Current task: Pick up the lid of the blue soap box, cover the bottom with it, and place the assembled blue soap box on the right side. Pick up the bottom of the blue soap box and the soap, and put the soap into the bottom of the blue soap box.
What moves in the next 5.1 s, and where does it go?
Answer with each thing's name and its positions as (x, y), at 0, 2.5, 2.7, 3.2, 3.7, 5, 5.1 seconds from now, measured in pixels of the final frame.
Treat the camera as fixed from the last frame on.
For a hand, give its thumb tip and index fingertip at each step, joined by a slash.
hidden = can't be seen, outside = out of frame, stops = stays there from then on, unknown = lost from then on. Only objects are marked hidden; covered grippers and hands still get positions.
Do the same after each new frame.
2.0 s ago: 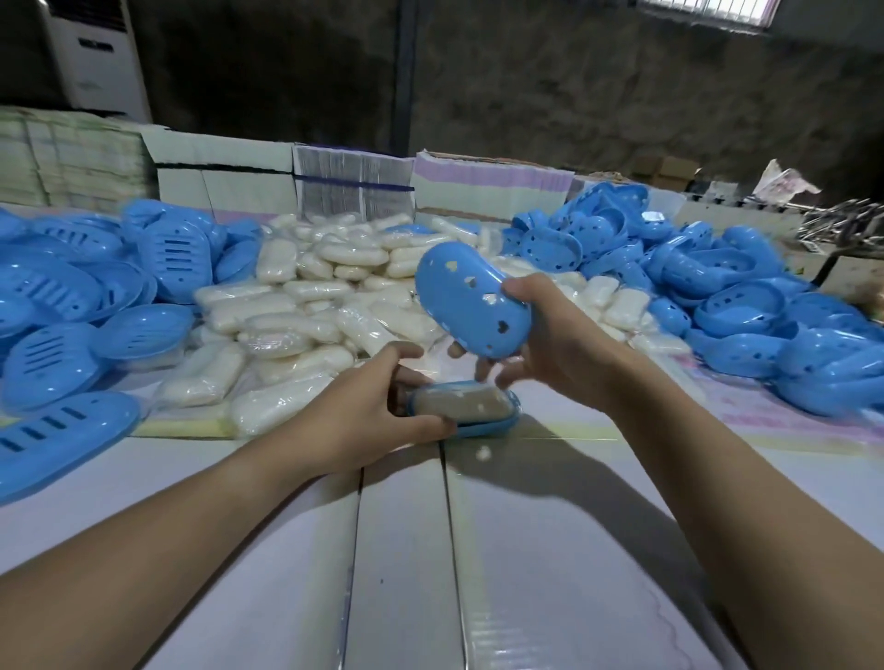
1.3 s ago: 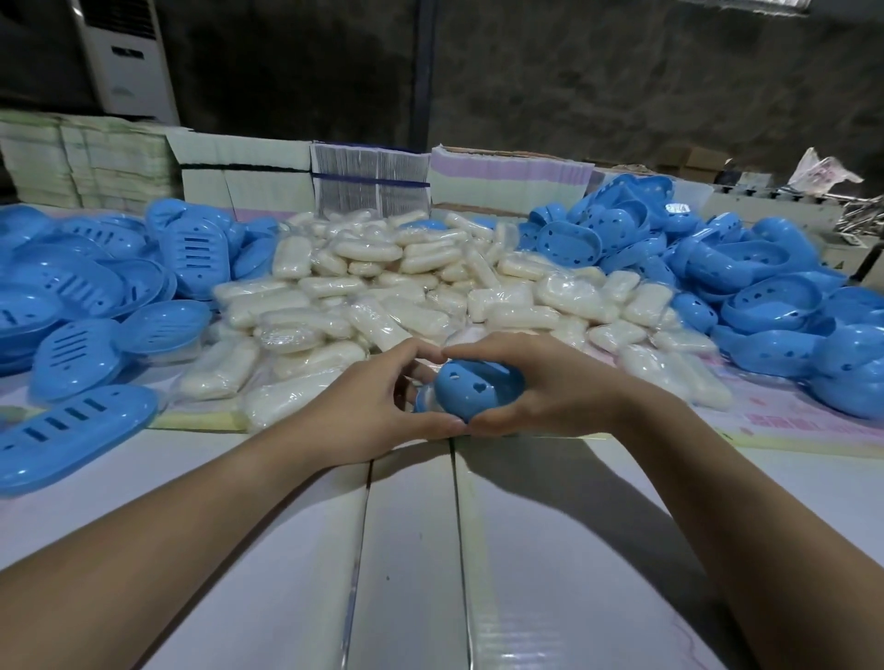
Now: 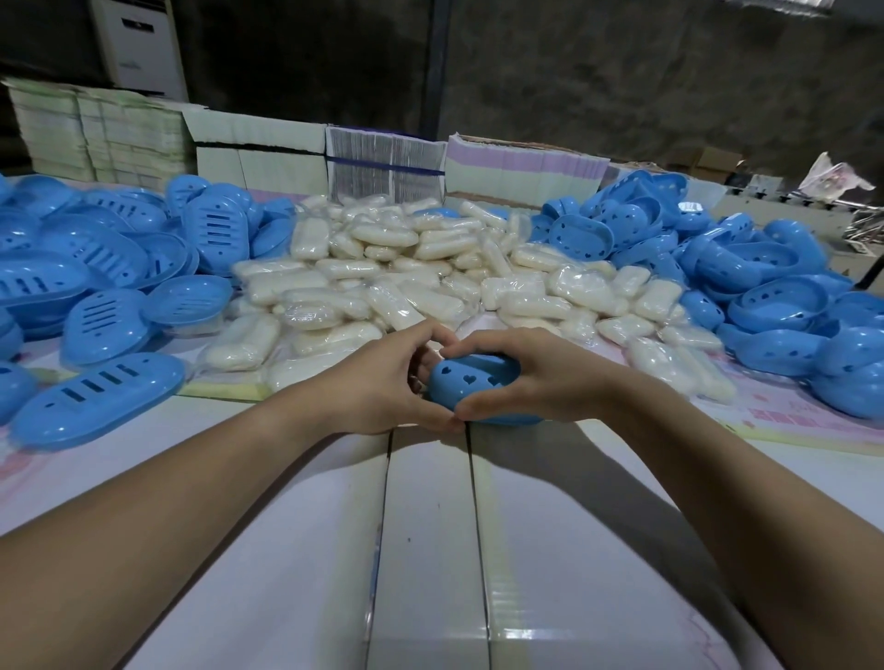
blue soap box lid with heart holes: (474, 383) outside outside hidden hidden hidden hidden
blue slotted soap box bottom: (186, 300) (186, 300) (186, 300) (186, 300) hidden (478, 397) (477, 394)
wrapped white soap bar: hidden (530, 328) (530, 328) (530, 328) (530, 328) (530, 328) (517, 315)
left hand: (463, 429)/(467, 356) (399, 410)/(408, 386) (445, 405)/(445, 390) (403, 352)/(432, 364) (211, 312)/(212, 304) (476, 419)/(479, 385) (474, 418)/(476, 375)
right hand: (458, 406)/(440, 357) (829, 374)/(807, 374) (632, 324)/(617, 321) (442, 326)/(424, 324) (414, 347)/(394, 337) (515, 331)/(519, 297) (522, 332)/(518, 294)

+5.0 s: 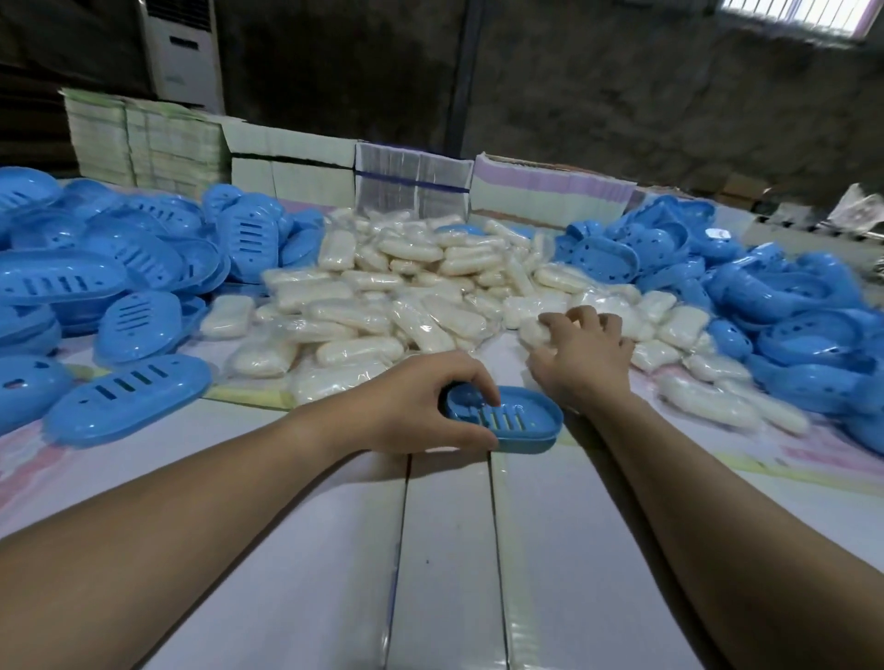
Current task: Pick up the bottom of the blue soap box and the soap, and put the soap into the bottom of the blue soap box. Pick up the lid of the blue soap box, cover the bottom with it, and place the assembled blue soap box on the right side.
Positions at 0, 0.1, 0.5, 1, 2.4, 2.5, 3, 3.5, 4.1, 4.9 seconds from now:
blue slotted soap box bottom: (503, 417) (502, 414) (504, 407) (512, 419) (504, 422) (503, 421) (509, 416) (506, 401) (506, 399) (505, 417)
wrapped white soap bar: (539, 333) (540, 335) (527, 346) (503, 401) (494, 402) (492, 402) (497, 401) stops
blue soap box lid with heart holes: (604, 258) (604, 258) (604, 258) (604, 258) (604, 258) (604, 258) (604, 258) (604, 258) (587, 247) (536, 360)
left hand: (498, 439)/(502, 405) (495, 438)/(500, 395) (503, 437)/(493, 351) (501, 441)/(493, 364) (491, 443)/(492, 375) (492, 442)/(493, 374) (498, 439)/(501, 372) (492, 435)/(501, 372) (489, 437)/(501, 372) (493, 440)/(486, 336)
right hand: (537, 351)/(542, 317) (544, 352)/(542, 314) (518, 355)/(508, 339) (530, 390)/(506, 365) (533, 421)/(525, 401) (529, 415)/(523, 398) (538, 399)/(527, 380) (619, 283)/(623, 270) (623, 259)/(626, 248) (551, 332)/(530, 312)

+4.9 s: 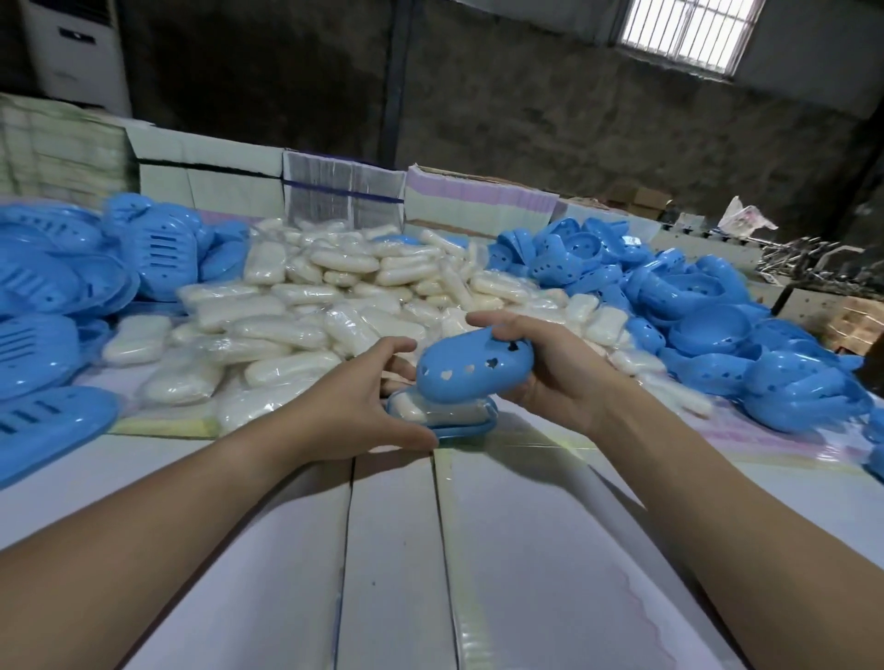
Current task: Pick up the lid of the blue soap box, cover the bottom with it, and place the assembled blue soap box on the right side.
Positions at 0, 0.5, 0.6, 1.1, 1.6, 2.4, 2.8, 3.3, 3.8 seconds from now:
blue slotted soap box bottom: (445, 426) (397, 410) (395, 410) hidden hidden hidden hidden (438, 414) (442, 409)
wrapped white soap bar: (441, 410) (400, 406) hidden hidden hidden hidden hidden hidden hidden
blue soap box lid with heart holes: (474, 366) (456, 403) (452, 399) (452, 407) (452, 409) (442, 418) (429, 418) (444, 401) (449, 396)
left hand: (436, 449)/(424, 345) (437, 447)/(435, 359) (435, 449)/(440, 363) (432, 453)/(441, 369) (428, 455)/(440, 373) (422, 456)/(440, 369) (424, 454)/(437, 364) (431, 430)/(441, 360) (428, 420)/(438, 388)
right hand: (486, 338)/(465, 319) (445, 363)/(430, 362) (431, 382)/(413, 348) (452, 442)/(416, 378) (449, 431)/(414, 376) (442, 437)/(412, 382) (427, 451)/(412, 373) (435, 423)/(412, 367) (441, 431)/(423, 378)

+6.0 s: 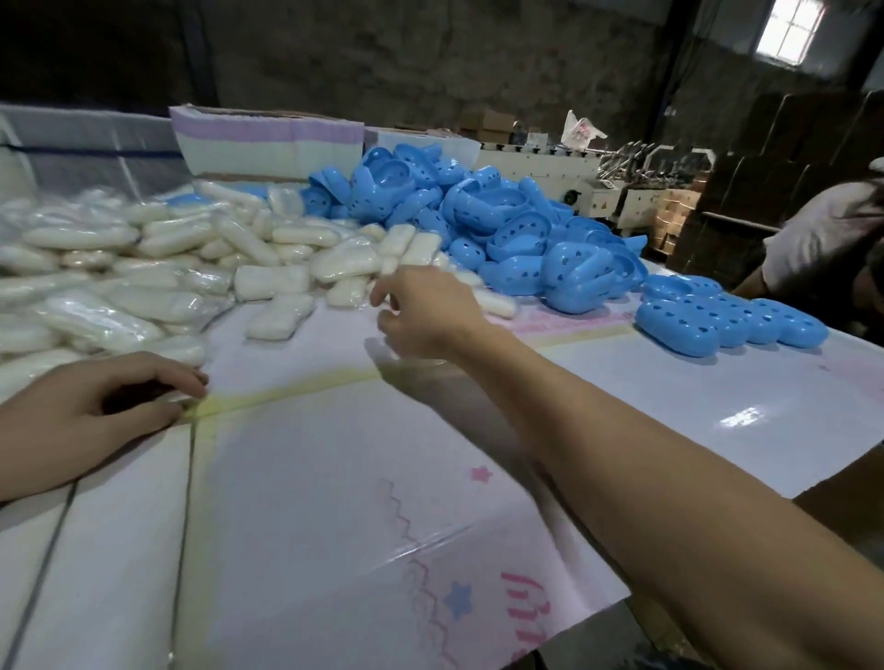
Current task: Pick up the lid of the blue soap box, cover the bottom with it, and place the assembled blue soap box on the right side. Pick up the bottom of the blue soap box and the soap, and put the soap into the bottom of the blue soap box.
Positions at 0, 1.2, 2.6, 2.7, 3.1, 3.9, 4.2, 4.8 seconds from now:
blue slotted soap box bottom: hidden hidden (209, 396) (211, 392) (214, 381) (193, 339) (217, 359) (223, 383)
wrapped white soap bar: (280, 318) (280, 318) (280, 318) (280, 318) (271, 313) (264, 336) (298, 322) (240, 330)
left hand: (181, 414)/(198, 383) outside (216, 396)/(197, 411) (226, 407)/(192, 406) (223, 417)/(213, 373) (221, 365)/(222, 326) (241, 400)/(191, 408) (205, 411)/(195, 409)
right hand: (383, 312)/(368, 299) (41, 390)/(20, 391) (238, 323)/(260, 303) (252, 325)/(261, 306) (273, 336)/(268, 321) (259, 358)/(228, 337) (271, 343)/(267, 319) (264, 344)/(229, 306)

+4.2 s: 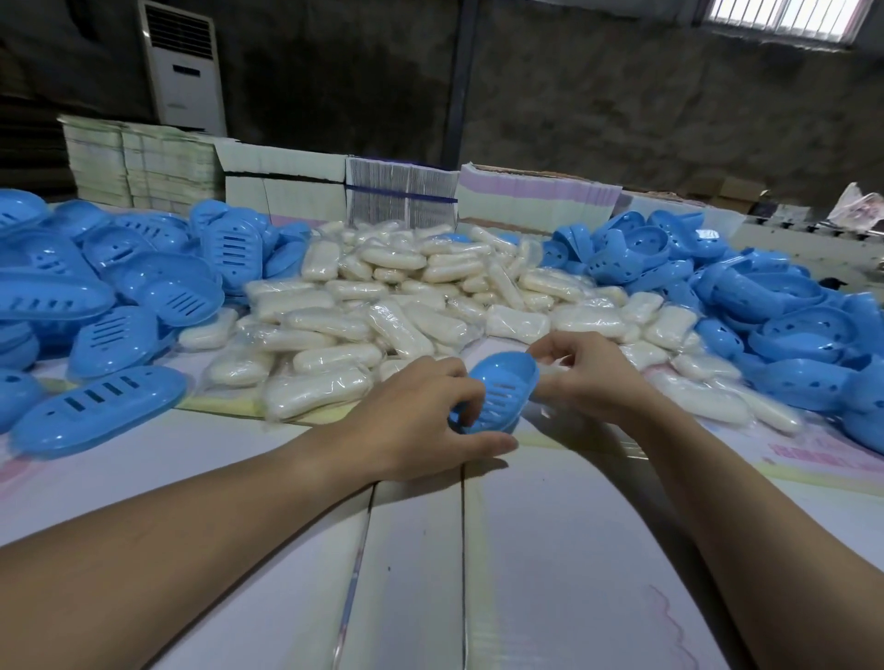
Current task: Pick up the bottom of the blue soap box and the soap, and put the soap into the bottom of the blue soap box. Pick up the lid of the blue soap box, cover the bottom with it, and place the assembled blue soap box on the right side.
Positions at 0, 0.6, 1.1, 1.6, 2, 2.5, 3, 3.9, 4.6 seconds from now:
blue slotted soap box bottom: (496, 392) (495, 416) (491, 427) (493, 427) (488, 427) (488, 425) stops
wrapped white soap bar: (551, 373) (514, 370) (491, 408) (494, 409) (487, 410) (489, 408) stops
blue soap box lid with heart holes: (615, 264) (615, 264) (615, 264) (615, 264) (615, 264) (615, 264) (615, 264) (519, 268) (510, 360)
left hand: (511, 438)/(461, 427) (473, 436)/(468, 431) (473, 436)/(465, 389) (476, 439)/(471, 393) (475, 439)/(467, 393) (479, 438)/(472, 393) (479, 436)/(477, 386) (482, 437)/(476, 391) (472, 435)/(463, 364)
right hand: (523, 386)/(524, 363) (535, 390)/(510, 346) (513, 402)/(504, 376) (536, 411)/(532, 389) (527, 408)/(511, 403) (526, 378)/(516, 375) (597, 281)/(610, 255) (521, 267)/(528, 233) (506, 352)/(503, 321)

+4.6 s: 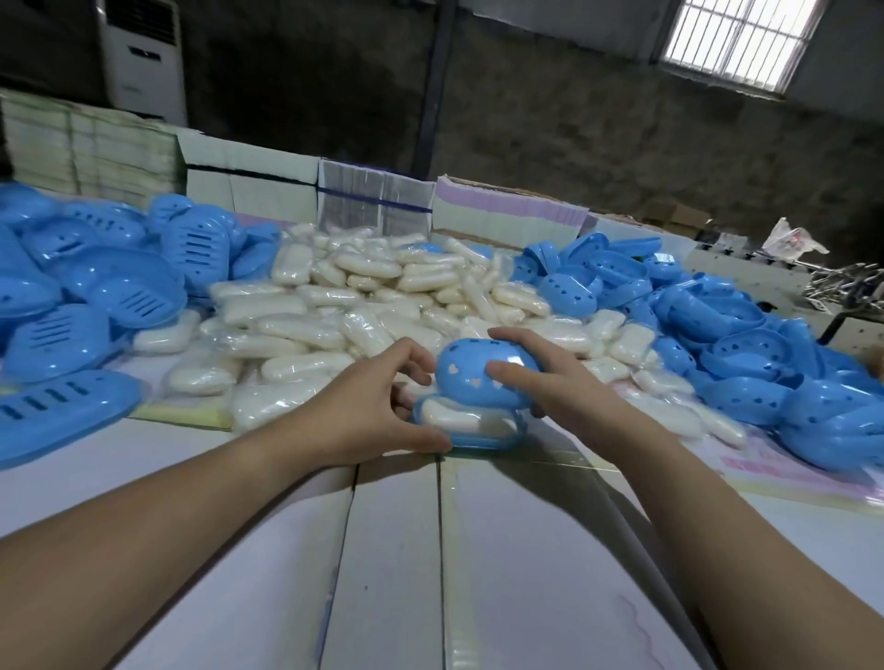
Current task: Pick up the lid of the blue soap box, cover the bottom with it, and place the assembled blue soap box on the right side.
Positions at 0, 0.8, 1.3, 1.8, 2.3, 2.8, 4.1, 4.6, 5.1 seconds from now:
blue slotted soap box bottom: (471, 437) (479, 445) (485, 450) hidden hidden hidden hidden hidden hidden
blue soap box lid with heart holes: (488, 373) (473, 414) (469, 416) (470, 422) (463, 428) (461, 430) hidden hidden outside
left hand: (449, 448)/(441, 376) (450, 450)/(458, 373) (449, 454)/(453, 375) (453, 468)/(458, 386) (459, 471)/(459, 396) (451, 460)/(452, 396) unknown
right hand: (483, 365)/(480, 334) (480, 434)/(463, 386) (478, 433)/(476, 389) (469, 434)/(455, 387) (465, 433)/(455, 412) (454, 454)/(454, 376) unknown

